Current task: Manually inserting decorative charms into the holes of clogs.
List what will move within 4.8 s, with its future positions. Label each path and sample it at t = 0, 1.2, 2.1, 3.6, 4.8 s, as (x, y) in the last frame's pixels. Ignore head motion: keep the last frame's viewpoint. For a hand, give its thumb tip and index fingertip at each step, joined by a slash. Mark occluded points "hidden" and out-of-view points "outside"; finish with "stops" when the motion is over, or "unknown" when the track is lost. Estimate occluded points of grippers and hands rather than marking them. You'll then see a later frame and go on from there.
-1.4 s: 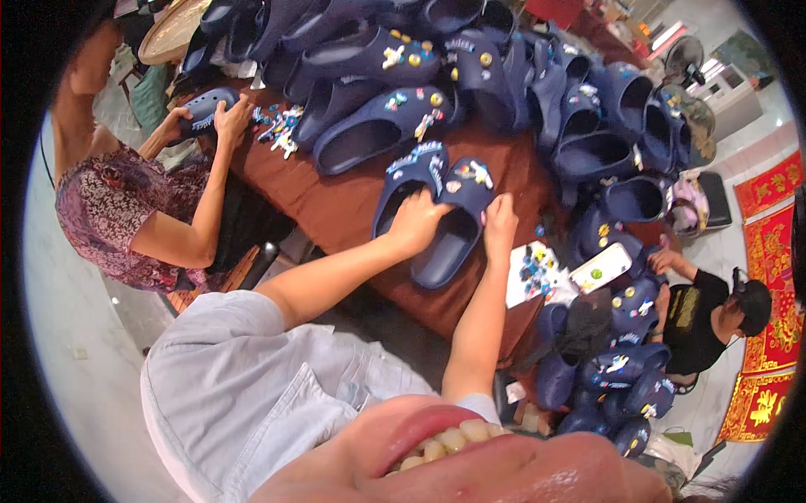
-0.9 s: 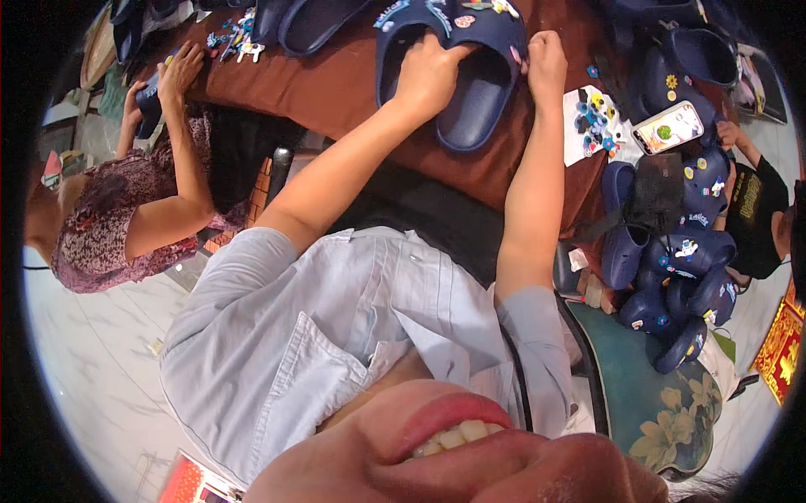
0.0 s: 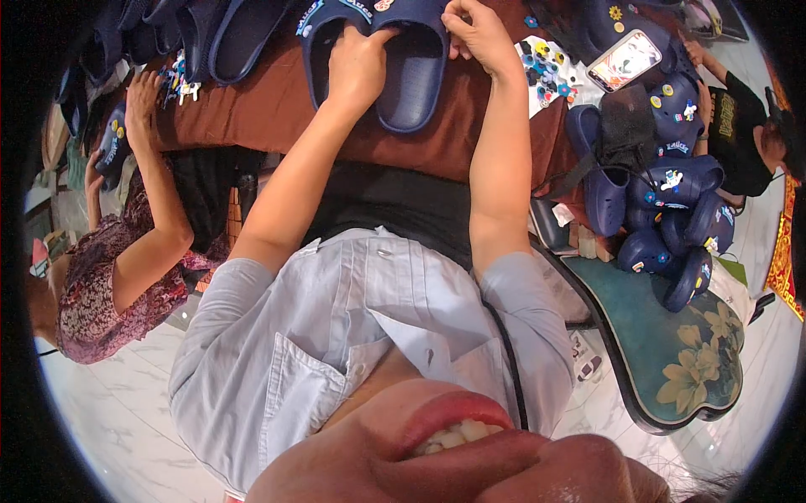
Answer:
navy clog: (327, 44) (328, 43) (336, 37) (341, 32) (362, 41)
navy clog: (411, 58) (412, 57) (418, 54) (419, 39) (445, 65)
left hand: (380, 46)/(396, 30) (379, 47)/(397, 31) (385, 45)/(400, 32) (398, 35)/(408, 26) (416, 68)/(429, 57)
right hand: (445, 16)/(450, 21) (446, 18)/(451, 22) (446, 16)/(447, 23) (429, 13)/(456, 9) outside

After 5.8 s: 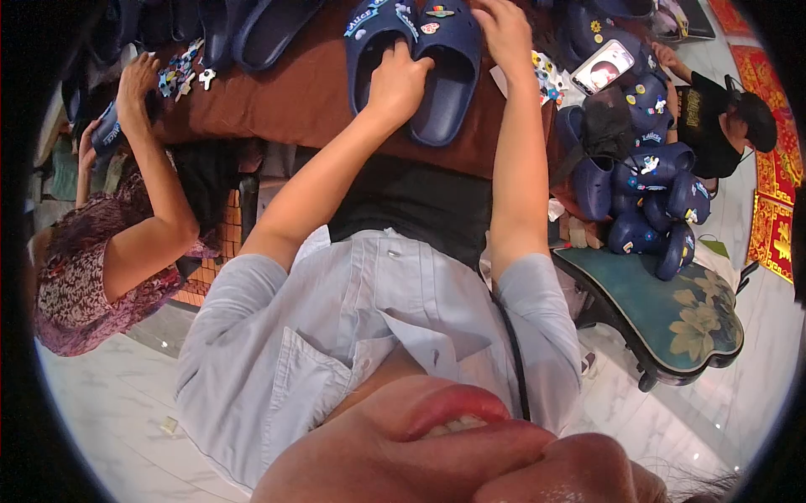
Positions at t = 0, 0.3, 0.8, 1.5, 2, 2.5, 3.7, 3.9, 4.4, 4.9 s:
navy clog: (374, 48) (379, 45) (377, 46) (384, 48) (388, 49) (390, 48) (389, 46) stops
pink and white charm: (429, 28) (429, 28) (429, 28) (429, 28) (438, 29) (447, 30) hidden hidden hidden hidden
multicolored oval charm: (440, 11) (462, 22) (492, 39) (522, 60) hidden hidden hidden hidden hidden hidden
left hand: (422, 73)/(433, 63) (424, 76)/(436, 65) (428, 76)/(436, 68) (429, 76)/(440, 66) (434, 79)/(436, 74) (441, 78)/(443, 70) (436, 65)/(425, 47) (438, 68)/(431, 55) (429, 81)/(444, 69) (414, 44)/(409, 39)
right hand: (482, 14)/(488, 4) (440, 16)/(440, 6) (445, 17)/(450, 16) (528, 62)/(531, 58) (440, 37)/(440, 30) (456, 30)/(457, 31) (414, 19)/(418, 14) (415, 18)/(423, 12) (516, 36)/(524, 36) (463, 4)/outside

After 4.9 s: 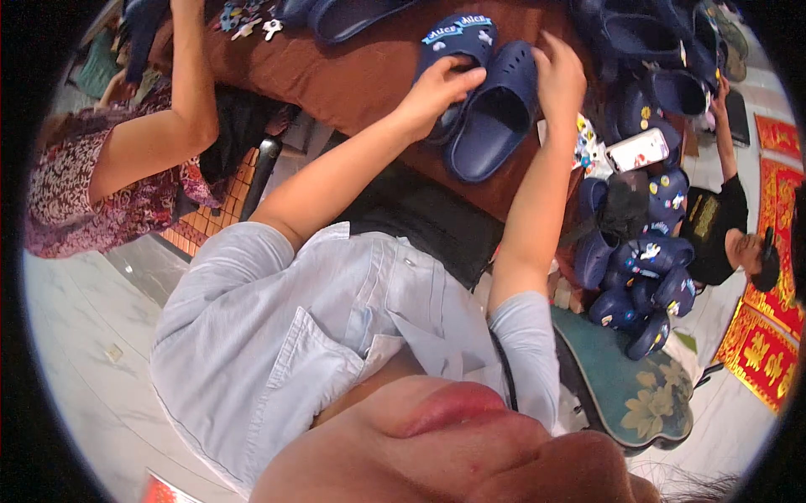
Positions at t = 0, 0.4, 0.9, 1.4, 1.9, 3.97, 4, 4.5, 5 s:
navy clog: (451, 63) (445, 82) (446, 76) (450, 84) (447, 86) (457, 81) stops
left hand: (482, 72)/(474, 65) (467, 48)/(477, 55) (476, 68)/(480, 67) (454, 33)/(450, 30) (449, 26)/(435, 24) (522, 78)/(520, 68) (522, 80)/(524, 68) (446, 39)/(423, 42) (444, 43)/(432, 40)
right hand: (533, 50)/(543, 37) (469, 23)/(463, 15) (525, 36)/(535, 31) (563, 94)/(570, 88) (493, 39)/(491, 44) (516, 82)/(519, 76) (520, 85)/(523, 78) (575, 134)/(582, 135) (533, 93)/(555, 85)

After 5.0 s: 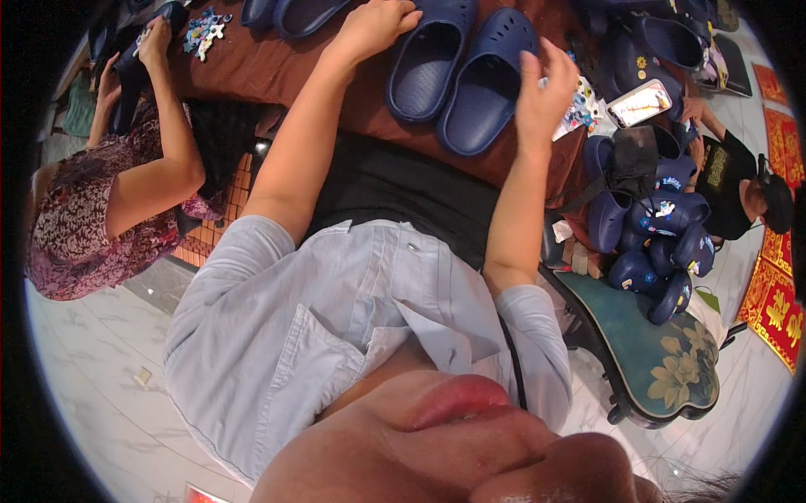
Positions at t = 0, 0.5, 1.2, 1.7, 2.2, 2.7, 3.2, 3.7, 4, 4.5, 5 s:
blue lettered charm: hidden hidden hidden hidden hidden hidden (564, 65) (538, 24) (527, 21) stops
left hand: (418, 16)/(406, 15) (398, 10)/(396, 26) (486, 142)/(455, 164) (232, 377)/(318, 342) (204, 352)/(296, 334) (201, 354)/(294, 335) (206, 371)/(288, 337) (497, 61)/(501, 36) (481, 62)/(494, 40) (477, 61)/(493, 41) (475, 59)/(493, 39)
right hand: (520, 55)/(543, 44) (442, 52)/(473, 28) (564, 119)/(572, 111) (574, 97)/(582, 86) (570, 114)/(585, 105) (580, 110)/(589, 109) (563, 68)/(569, 64) (545, 34)/(549, 31) (535, 39)/(537, 32) (535, 46)/(531, 34) (536, 46)/(527, 33)

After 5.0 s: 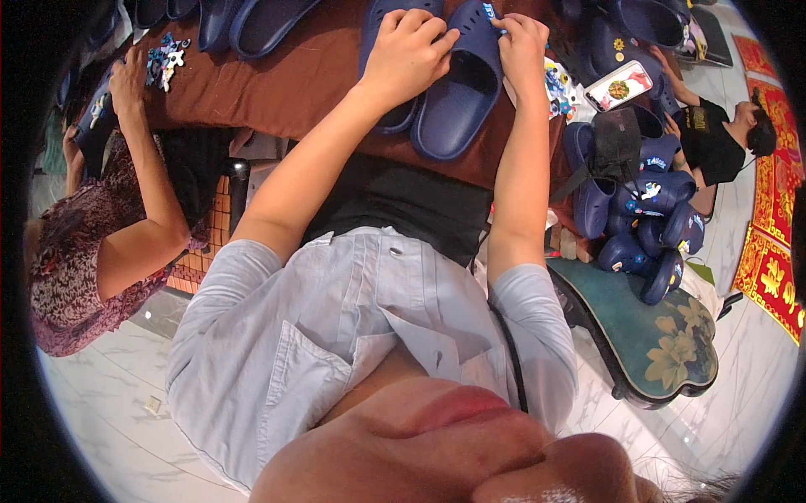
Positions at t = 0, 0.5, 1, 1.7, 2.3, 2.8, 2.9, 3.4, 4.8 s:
right hand: (506, 35)/(495, 22) (536, 48)/(537, 33) (535, 78)/(544, 71) (544, 74)/(555, 70) (556, 90)/(561, 83) (563, 105)/(570, 100) (565, 106)/(574, 102) (562, 102)/(569, 100) (506, 84)/(511, 68)

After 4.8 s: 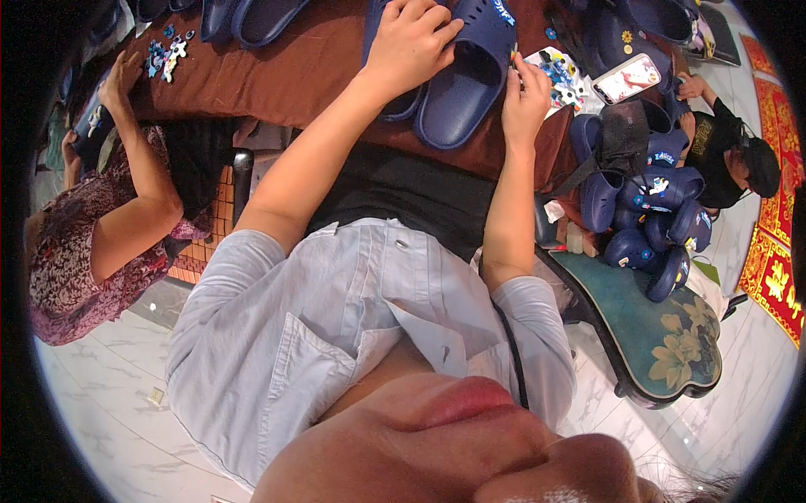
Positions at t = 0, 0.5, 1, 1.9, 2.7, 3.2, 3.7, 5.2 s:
left hand: (454, 46)/(465, 24) (454, 45)/(464, 23) (453, 45)/(464, 24) (454, 44)/(465, 22) (451, 47)/(467, 25) (449, 46)/(466, 24) (449, 45)/(466, 26) (466, 33)/(474, 17)
right hand: (512, 73)/(517, 58) (515, 66)/(519, 54) (527, 67)/(529, 61) (517, 64)/(511, 47) (549, 88)/(551, 74) (543, 97)/(551, 88) (561, 112)/(570, 104) (477, 32)/(481, 29)

